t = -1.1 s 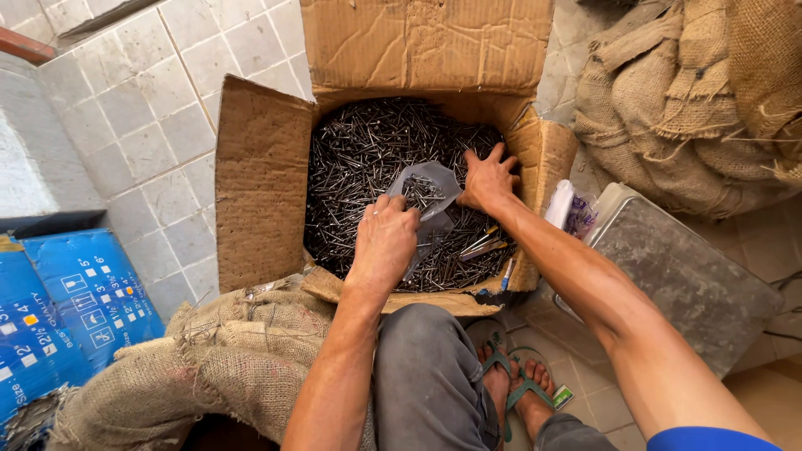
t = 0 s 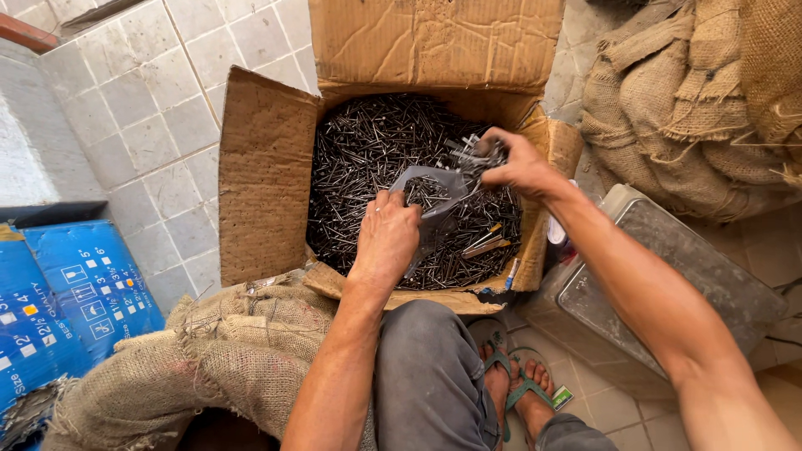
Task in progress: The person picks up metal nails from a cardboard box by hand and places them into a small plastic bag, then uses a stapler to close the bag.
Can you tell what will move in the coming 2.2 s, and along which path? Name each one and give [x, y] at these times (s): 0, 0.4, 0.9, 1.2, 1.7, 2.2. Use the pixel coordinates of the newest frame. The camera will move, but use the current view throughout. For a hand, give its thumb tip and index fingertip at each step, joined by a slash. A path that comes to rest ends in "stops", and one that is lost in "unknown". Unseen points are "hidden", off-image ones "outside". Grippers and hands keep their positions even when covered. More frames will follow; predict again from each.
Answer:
small clear plastic bag: [429, 203] [422, 204] [418, 196] [426, 199] [420, 211] [419, 226]
handful of metal nails: [477, 155] [439, 190] hidden hidden hidden hidden
left hand: [413, 214]/[415, 224] [413, 214]/[417, 229] [418, 223]/[417, 231] [420, 224]/[424, 228] [423, 219]/[408, 218] [408, 258]/[408, 250]
right hand: [490, 185]/[483, 155] [459, 209]/[432, 182] [428, 205]/[414, 179] [437, 184]/[426, 161] [457, 168]/[455, 182] [466, 204]/[442, 207]

